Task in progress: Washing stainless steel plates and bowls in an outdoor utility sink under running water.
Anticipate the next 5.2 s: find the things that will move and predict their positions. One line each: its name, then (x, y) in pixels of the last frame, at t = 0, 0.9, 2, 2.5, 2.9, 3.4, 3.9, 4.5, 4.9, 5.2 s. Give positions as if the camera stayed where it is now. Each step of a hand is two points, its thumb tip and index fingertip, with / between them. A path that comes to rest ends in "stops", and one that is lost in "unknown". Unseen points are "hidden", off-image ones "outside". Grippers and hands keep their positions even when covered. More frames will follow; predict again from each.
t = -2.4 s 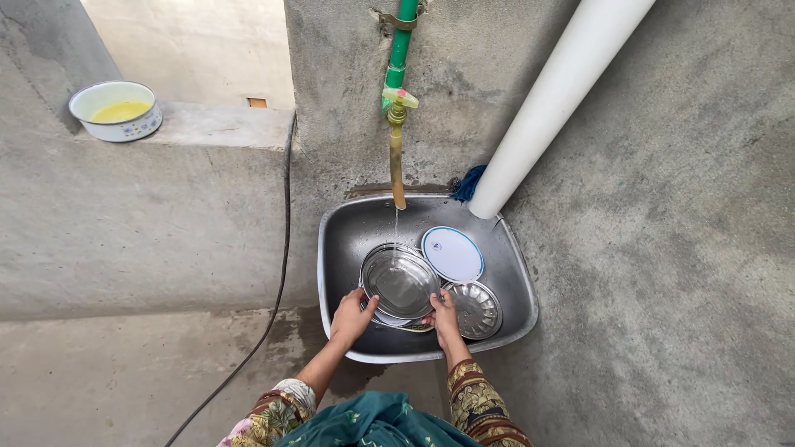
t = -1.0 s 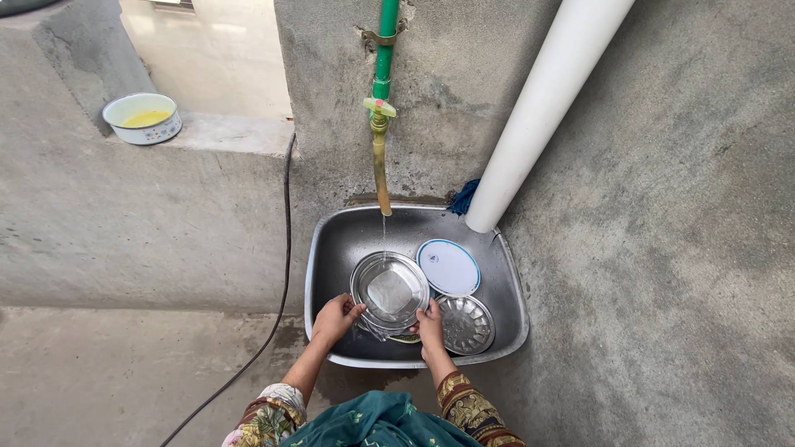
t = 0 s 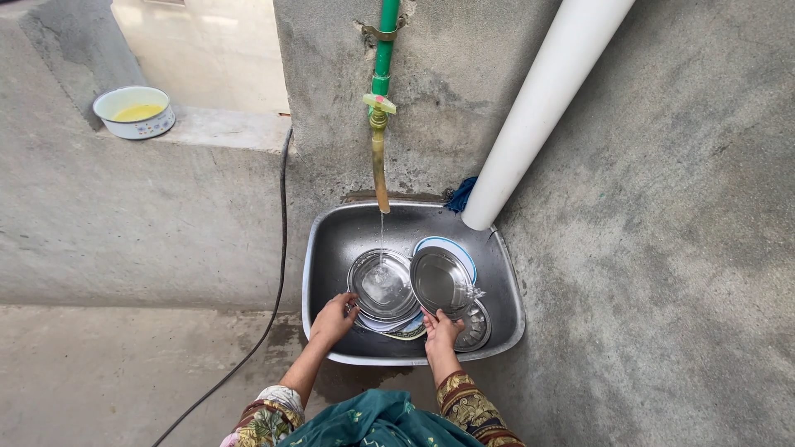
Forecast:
shallow stainless steel plate: (442, 281) (445, 278) (456, 261) stops
shallow stainless steel plate: (383, 284) (383, 284) (388, 283) (380, 282) (375, 270) (395, 272) (394, 280) stops
left hand: (358, 309)/(356, 297) (355, 303)/(354, 295) (366, 295)/(349, 282) (354, 284)/(344, 280) (352, 275)/(344, 277) (365, 277)/(360, 269) (365, 283)/(361, 270) (368, 283)/(363, 272) (367, 284)/(355, 279) (367, 285)/(357, 287)
right hand: (438, 309)/(454, 311) (444, 299)/(462, 303) (411, 315)/(410, 308) (409, 312)/(408, 310) (413, 311)/(413, 309) (419, 304)/(418, 308) (419, 303)/(419, 311) (421, 303)/(419, 311) (419, 301)/(419, 311) (424, 300)/(423, 303)

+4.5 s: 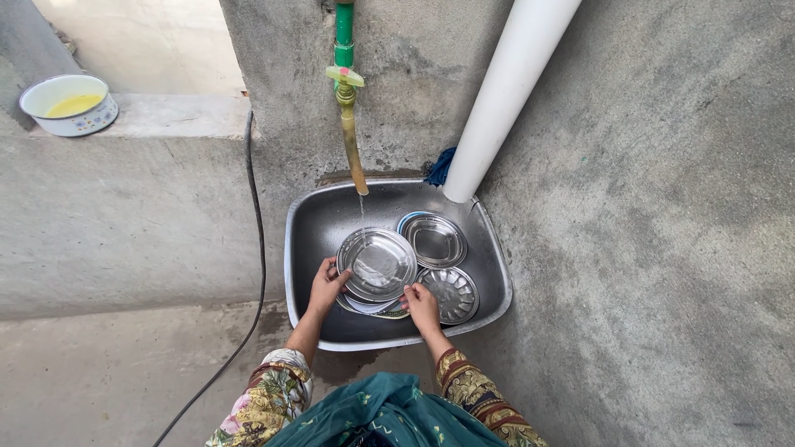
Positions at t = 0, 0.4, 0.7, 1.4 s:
shallow stainless steel plate: (376, 263) (375, 268) (380, 265) (417, 246)
left hand: (349, 270)/(343, 259) (348, 271)/(336, 267) (348, 272)/(338, 275) (346, 263)/(333, 276)
right hand: (405, 286)/(403, 294) (403, 284)/(403, 294) (408, 282)/(407, 286) (419, 284)/(431, 286)

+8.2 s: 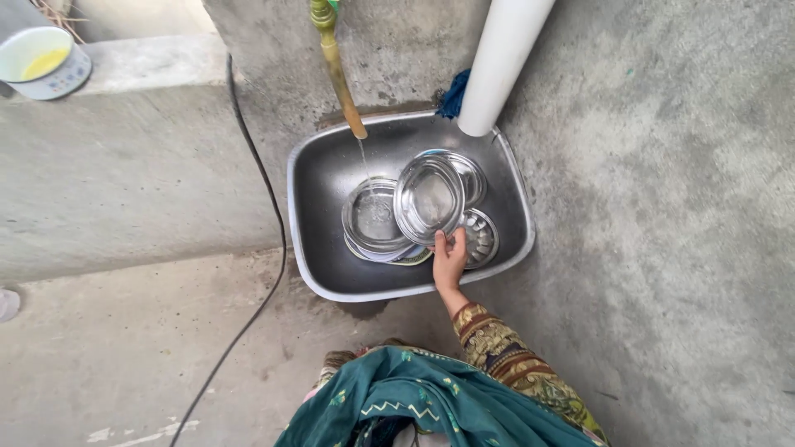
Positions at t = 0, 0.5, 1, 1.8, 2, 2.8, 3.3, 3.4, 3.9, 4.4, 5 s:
shallow stainless steel plate: (430, 200) (430, 196) (417, 201) (455, 204) (460, 203) (453, 202) (451, 202) (452, 202) (473, 231) (457, 248) (465, 251)
right hand: (437, 233)/(442, 234) (439, 228)/(444, 234) (433, 232)/(440, 238) (466, 235)/(484, 229) (470, 238)/(480, 231) (470, 234)/(473, 229) (467, 236)/(474, 225) (466, 236)/(474, 224) (517, 241)/(514, 227) (491, 250)/(486, 246) (499, 256)/(501, 235)

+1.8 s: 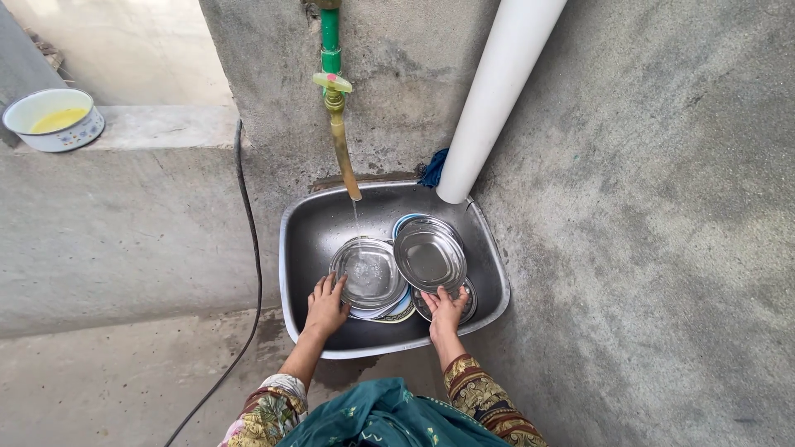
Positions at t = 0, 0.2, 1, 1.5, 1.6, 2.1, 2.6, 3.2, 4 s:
shallow stainless steel plate: (430, 257) (435, 257) (428, 255) (427, 255) (427, 255) (446, 282) (432, 299) (439, 304) (441, 304)
left hand: (349, 307)/(344, 274) (349, 304)/(342, 273) (374, 329)/(396, 291) (363, 312)/(382, 308) (360, 310)/(380, 307) (348, 304)/(368, 302) (353, 307)/(370, 303) (366, 306)/(373, 295) (344, 307)/(353, 283)
right hand: (440, 286)/(456, 282) (444, 289)/(453, 283) (443, 286)/(446, 281) (441, 287)/(448, 277) (440, 286)/(447, 276) (486, 291)/(483, 280) (463, 302)/(458, 298) (471, 309)/(473, 288) (463, 311)/(466, 304)

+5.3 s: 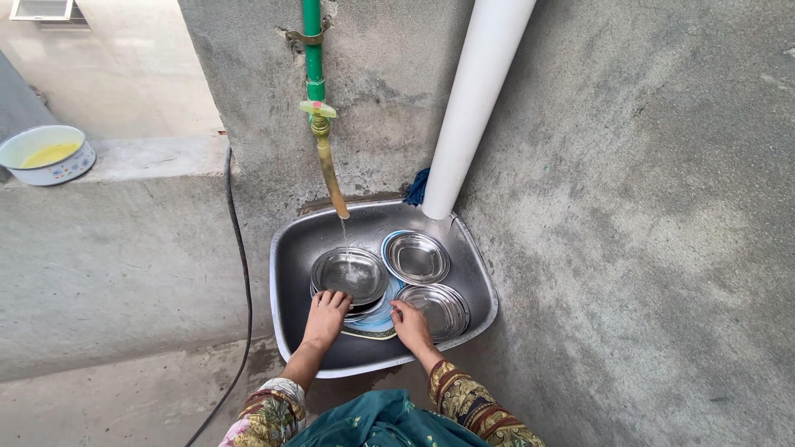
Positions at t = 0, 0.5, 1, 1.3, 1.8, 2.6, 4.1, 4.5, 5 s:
shallow stainless steel plate: (349, 276) (346, 269) (365, 279) (358, 280) (344, 277) (365, 282) (363, 274) (360, 273) (356, 270)
left hand: (349, 308)/(352, 295) (339, 295)/(340, 285) (341, 303)/(347, 292) (323, 294)/(329, 289) (306, 287)/(316, 293) (339, 302)/(337, 305) (327, 288)/(329, 283) (324, 287)/(326, 282) (319, 282)/(317, 276)
right hand: (391, 311)/(390, 301) (391, 311)/(390, 303) (395, 307)/(416, 273) (395, 307)/(412, 275) (394, 305)/(400, 285) (398, 300)/(406, 284) (397, 311)/(399, 285) stops

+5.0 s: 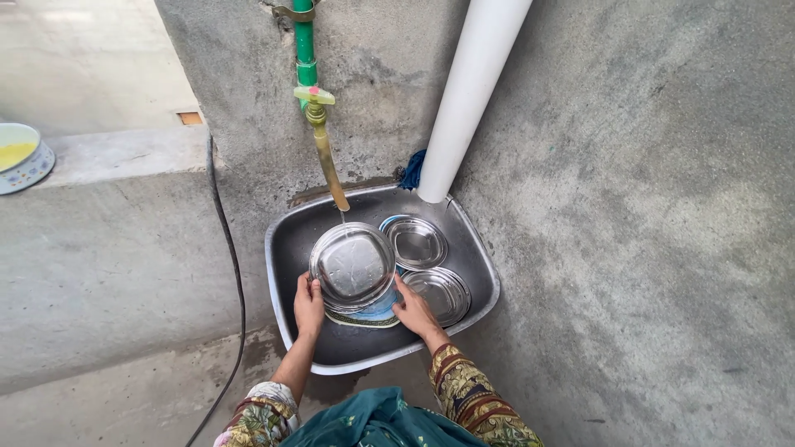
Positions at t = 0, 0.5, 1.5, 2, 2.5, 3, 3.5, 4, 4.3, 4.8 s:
shallow stainless steel plate: (353, 264) (343, 269) (341, 268) (344, 268) (365, 287) (373, 276) (372, 271) (368, 275) stops
left hand: (316, 279)/(313, 273) (303, 282)/(300, 274) (303, 282)/(301, 278) (309, 283)/(311, 279) (325, 283)/(325, 267) (331, 290)/(335, 285) (338, 292)/(330, 275) (335, 296)/(335, 285) (338, 303)/(334, 290) (332, 290)/(326, 273)
right hand: (394, 307)/(398, 271) (382, 314)/(385, 279) (382, 308)/(385, 272) (384, 302)/(388, 271) (414, 271)/(400, 264) (408, 281)/(409, 261) (405, 282)/(407, 268) (398, 286)/(404, 266) (398, 286)/(407, 261) (395, 292)/(393, 279)

